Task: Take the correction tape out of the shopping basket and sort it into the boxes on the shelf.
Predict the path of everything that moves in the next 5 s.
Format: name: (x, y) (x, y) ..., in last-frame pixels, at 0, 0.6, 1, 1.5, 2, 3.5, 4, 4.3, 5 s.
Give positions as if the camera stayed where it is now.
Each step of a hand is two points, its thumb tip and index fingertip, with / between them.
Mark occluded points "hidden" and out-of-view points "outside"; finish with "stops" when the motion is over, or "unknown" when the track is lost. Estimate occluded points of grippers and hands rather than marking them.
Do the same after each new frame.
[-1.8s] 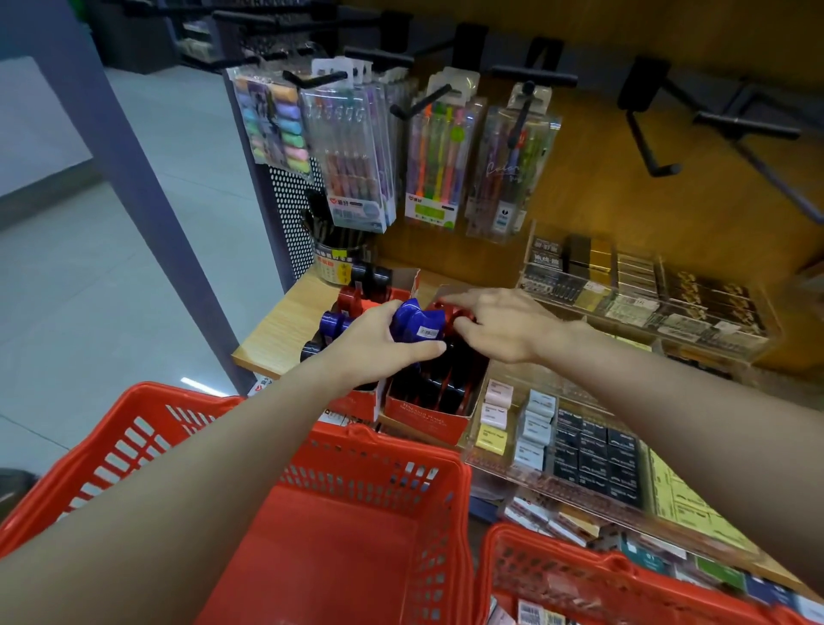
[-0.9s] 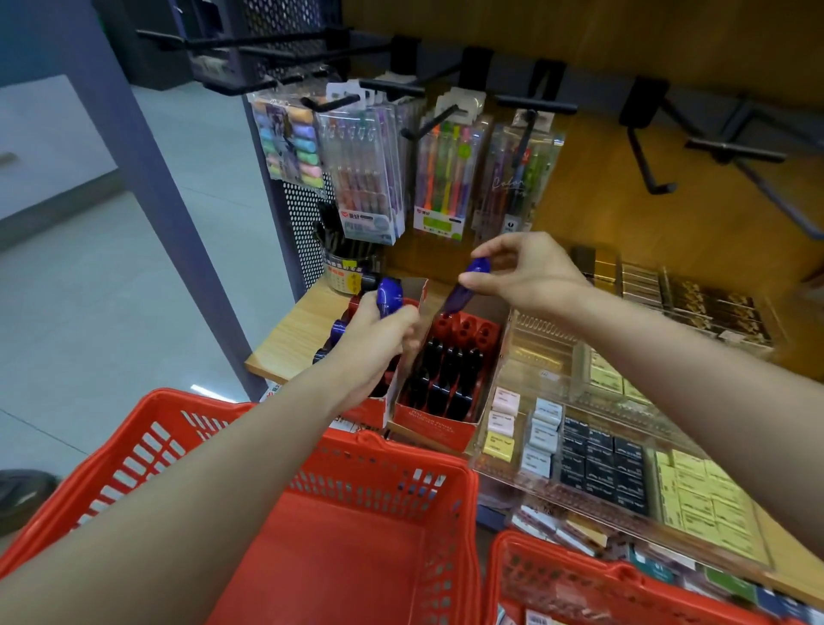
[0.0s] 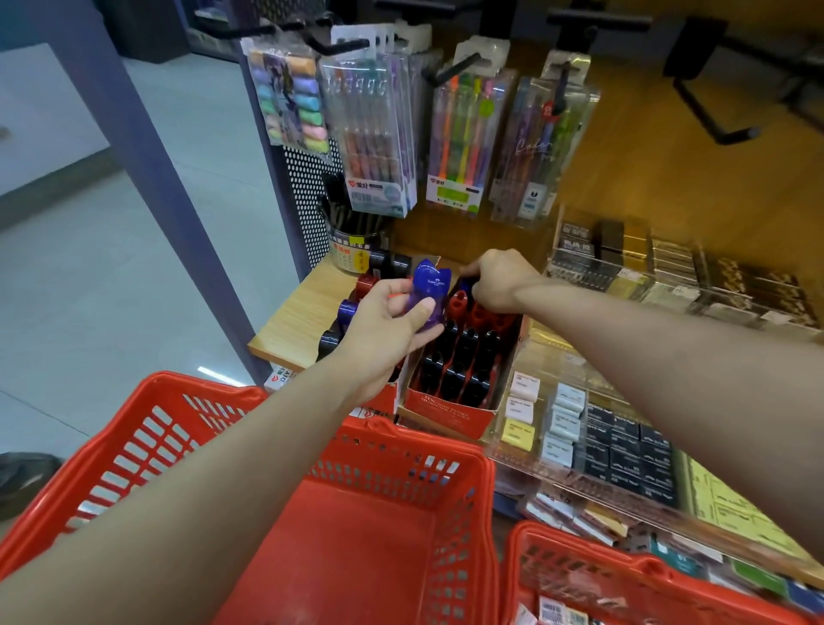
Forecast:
blue correction tape: (429, 287) (471, 278) (495, 278) (486, 289) stops
blue correction tape: hidden hidden hidden hidden outside (436, 486) (529, 354) (549, 274) hidden
left hand: (426, 306)/(421, 285) (452, 271)/(468, 279) (477, 339)/(469, 300) (474, 340)/(469, 301) (284, 555)/(298, 544) (428, 522)/(423, 430) (527, 379)/(516, 316) (481, 370)/(482, 316) (479, 355)/(480, 306)
right hand: (479, 284)/(462, 267) (487, 262)/(476, 238) (487, 275)/(500, 253) (505, 284)/(489, 277) (389, 543)/(358, 534) (460, 464)/(455, 427) (504, 369)/(499, 306) (524, 279)/(542, 250) (502, 294)/(508, 284)

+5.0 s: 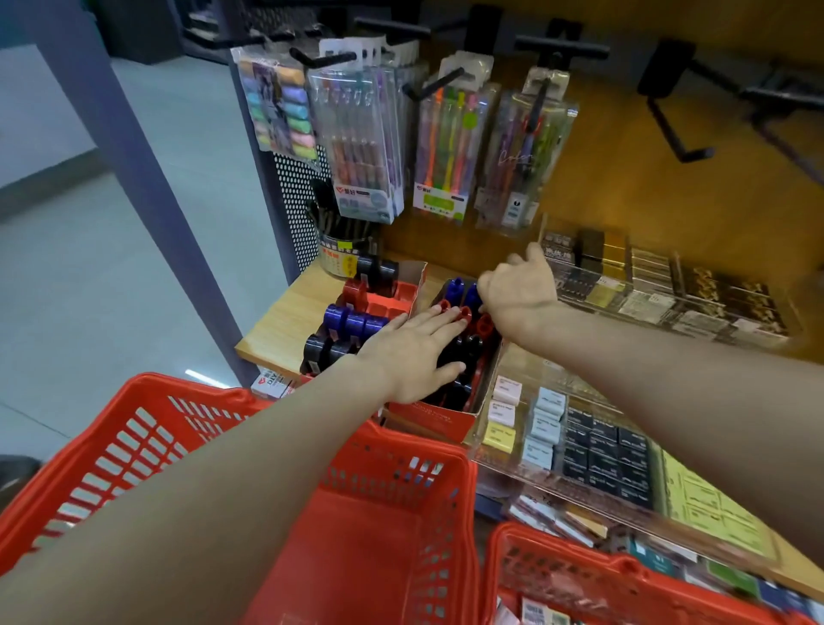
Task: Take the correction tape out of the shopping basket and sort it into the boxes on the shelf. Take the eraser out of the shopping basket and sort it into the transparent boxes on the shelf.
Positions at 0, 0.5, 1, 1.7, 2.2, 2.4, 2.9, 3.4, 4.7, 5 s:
red shopping basket: (612, 589) (612, 589) (612, 589) (612, 589) outside outside outside outside stops
left hand: (463, 359)/(465, 311) (462, 360)/(463, 310) (468, 366)/(462, 309) outside/(396, 548) outside outside outside/(435, 612) outside outside/(544, 620) outside/(538, 616)
right hand: (486, 300)/(492, 290) (466, 316)/(487, 301) (450, 294)/(477, 293) outside/(675, 621) outside outside outside outside outside outside

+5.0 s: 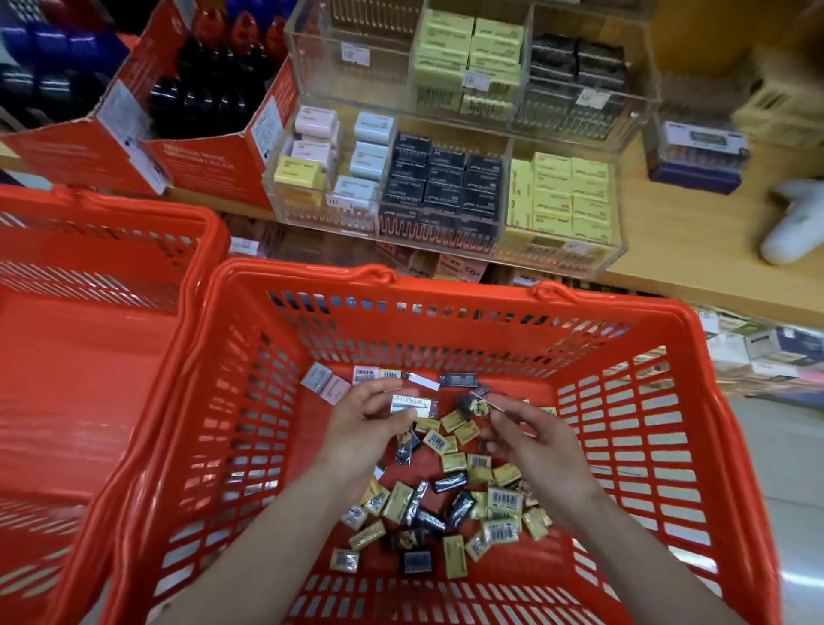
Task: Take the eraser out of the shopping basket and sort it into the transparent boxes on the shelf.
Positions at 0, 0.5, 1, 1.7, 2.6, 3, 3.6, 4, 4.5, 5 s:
white Premium eraser: (412, 406) (399, 409) (365, 408) (411, 406) (598, 508) (656, 544) hidden outside (578, 103) (568, 35)
white Premium eraser: (422, 381) (422, 381) (425, 384) (432, 389) (797, 479) hidden hidden outside outside outside
black and gold patterned eraser: (484, 401) (512, 430) hidden hidden outside hidden hidden hidden outside outside
left hand: (417, 409)/(409, 382) (392, 408)/(394, 390) (359, 407)/(355, 392) (402, 400)/(406, 381) (624, 466)/(600, 369) (681, 497)/(661, 378) unknown
right hand: (492, 416)/(484, 398) (519, 405)/(510, 401) (434, 387)/(436, 382) (448, 383)/(434, 399) (724, 417)/(677, 348) unknown

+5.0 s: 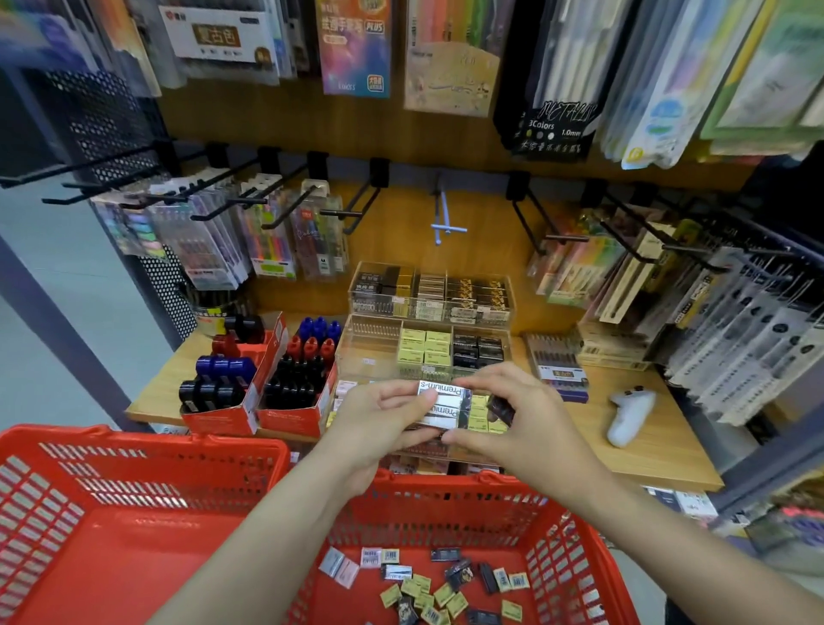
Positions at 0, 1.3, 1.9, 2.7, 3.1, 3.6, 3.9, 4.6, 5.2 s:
black and gold patterned eraser: (501, 410) hidden (476, 298) (470, 318) (481, 286) hidden hidden hidden hidden
left hand: (440, 393)/(428, 387) (426, 324)/(420, 284) (443, 306)/(442, 293) (457, 305)/(456, 306) (446, 329)/(437, 291) (437, 336)/(435, 302) (429, 340)/(440, 302) (376, 611)/(374, 608) (410, 612)/(405, 587)
right hand: (441, 433)/(448, 380) (429, 278)/(433, 280) (463, 311)/(477, 273) (471, 332)/(471, 308) (485, 283)/(492, 275) (457, 290)/(460, 293) (454, 283)/(455, 283) (472, 595)/(467, 596) outside

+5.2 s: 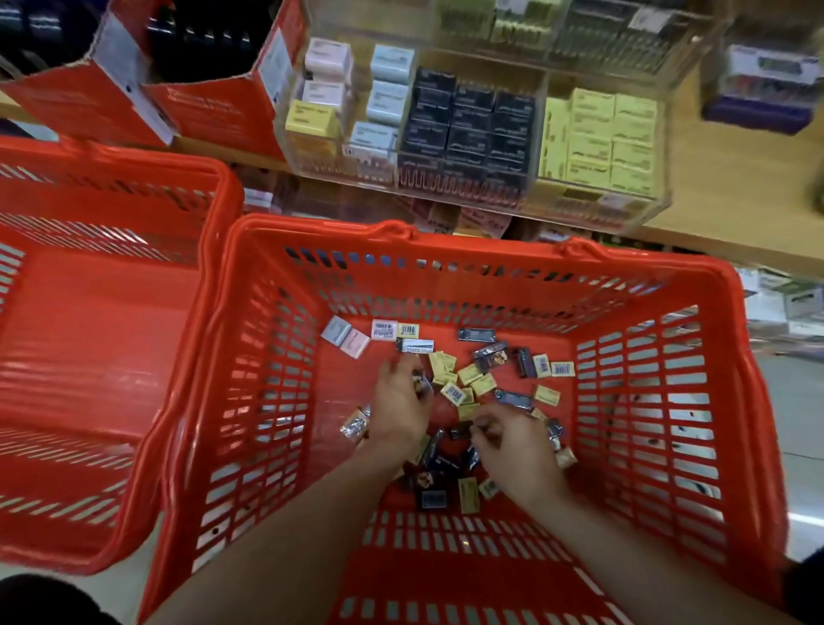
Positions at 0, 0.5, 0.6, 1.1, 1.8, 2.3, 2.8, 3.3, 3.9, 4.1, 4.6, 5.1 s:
black and gold patterned eraser: (420, 381) (359, 387) (352, 384) (412, 380) (403, 355) (433, 415) (431, 394) (386, 401) (396, 402) (414, 397) (582, 403) (632, 126)
black and gold patterned eraser: hidden (436, 442) (436, 425) (465, 384) (473, 388) (468, 386) (441, 372) (391, 378) (403, 380) (427, 376) (627, 364) (671, 59)
black and gold patterned eraser: hidden (418, 480) (418, 480) (418, 480) (418, 480) (418, 480) (418, 480) (418, 480) (429, 459) (486, 378) (674, 314) outside
left hand: (428, 389)/(423, 365) (384, 382)/(370, 372) (374, 379)/(364, 375) (431, 391)/(430, 372) (419, 361)/(409, 344) (465, 379)/(443, 375) (428, 377)/(423, 359) (376, 380)/(369, 362) (385, 375)/(383, 354) (411, 365)/(411, 346) (593, 318)/(573, 268) outside
right hand: (476, 429)/(467, 417) (443, 463)/(440, 443) (443, 424)/(441, 417) (480, 396)/(481, 383) (490, 389)/(487, 363) (456, 413)/(452, 352) (442, 398)/(453, 355) (439, 472)/(419, 443) (436, 455)/(429, 454) (501, 383)/(490, 376) (729, 310)/(717, 280) (728, 5)/outside

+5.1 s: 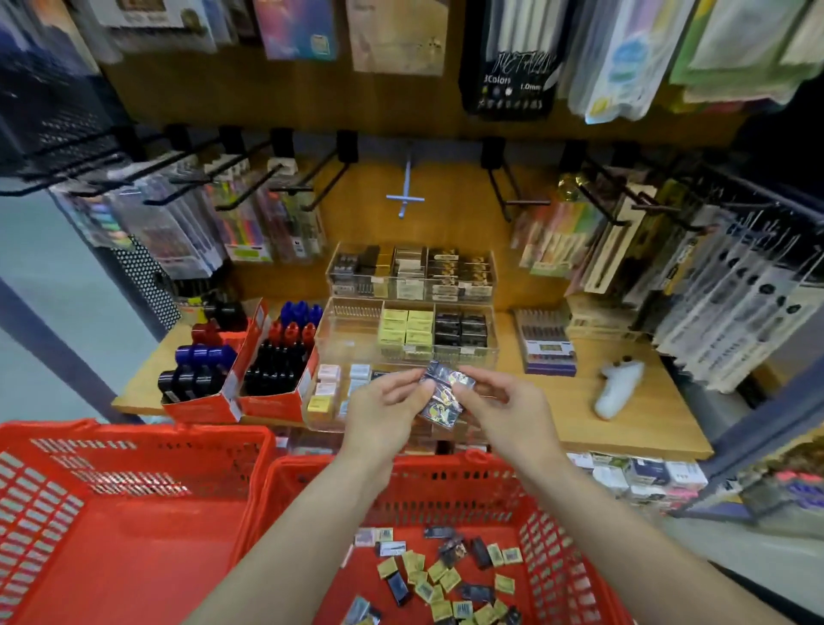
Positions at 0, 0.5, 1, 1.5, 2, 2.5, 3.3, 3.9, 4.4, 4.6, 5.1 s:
black and gold patterned eraser: (440, 414) (419, 301) (420, 313) (431, 294) (487, 268) hidden hidden hidden hidden hidden hidden
black and gold patterned eraser: (444, 394) (460, 263) hidden hidden hidden hidden hidden hidden hidden hidden hidden
black and gold patterned eraser: (449, 376) (459, 250) hidden hidden hidden hidden hidden hidden hidden hidden hidden
black eraser: outside outside outside outside outside outside outside outside outside (405, 616) (399, 603)
black eraser: (480, 553) (480, 553) (480, 553) (480, 553) (480, 553) (480, 553) (480, 553) (480, 553) (480, 553) (482, 552) (459, 557)
left hand: (434, 381)/(426, 369) (413, 283)/(405, 284) (412, 298)/(404, 297) (423, 277)/(414, 280) (467, 287)/(453, 255) (460, 294)/(452, 256) (434, 375)/(443, 366) outside/(412, 619) outside/(430, 602) (397, 620)/(399, 602) (389, 595)/(400, 584)
right hand: (451, 383)/(454, 367) (467, 250)/(478, 244) (443, 264)/(444, 259) (460, 264)/(458, 252) (488, 269)/(490, 264) (485, 260)/(484, 259) (467, 378)/(455, 373) outside/(501, 614) (496, 594)/(487, 572) (485, 571)/(478, 542) (459, 565)/(458, 539)

